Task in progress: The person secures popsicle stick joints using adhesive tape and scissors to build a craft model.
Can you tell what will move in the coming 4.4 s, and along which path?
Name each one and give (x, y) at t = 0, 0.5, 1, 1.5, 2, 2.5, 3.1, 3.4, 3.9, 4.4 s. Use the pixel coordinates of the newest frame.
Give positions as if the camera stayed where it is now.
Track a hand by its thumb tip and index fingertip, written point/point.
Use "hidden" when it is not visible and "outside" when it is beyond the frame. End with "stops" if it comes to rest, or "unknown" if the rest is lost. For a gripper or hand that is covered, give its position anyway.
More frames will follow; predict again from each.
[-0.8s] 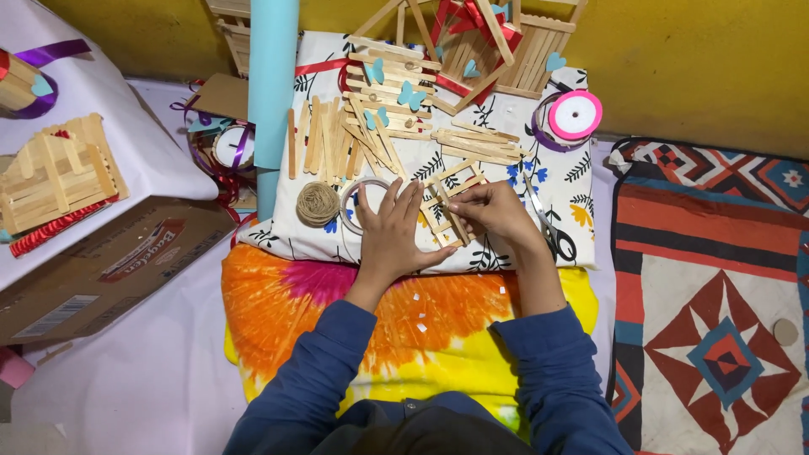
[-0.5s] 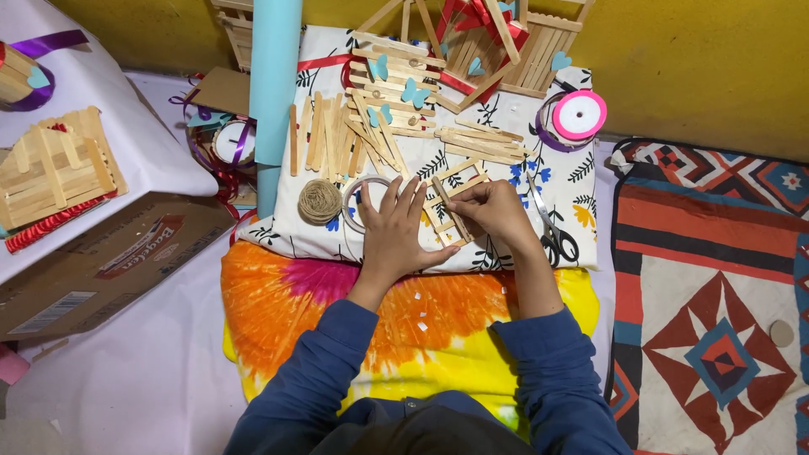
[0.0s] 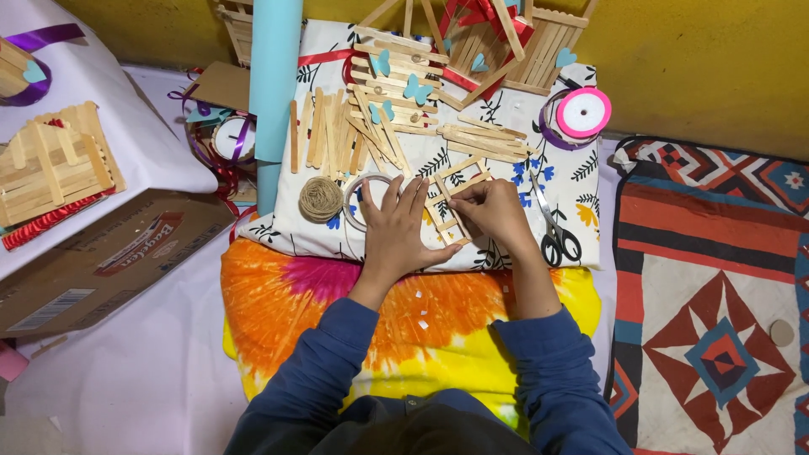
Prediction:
right hand: (457, 208)/(457, 201) (457, 209)/(457, 202) (456, 208)/(455, 202) (465, 218)/(465, 208) (471, 239)/(469, 226) (471, 239)/(468, 228) (474, 240)/(473, 230) (475, 242)/(475, 233) (467, 239)/(468, 230) (467, 239)/(468, 232)

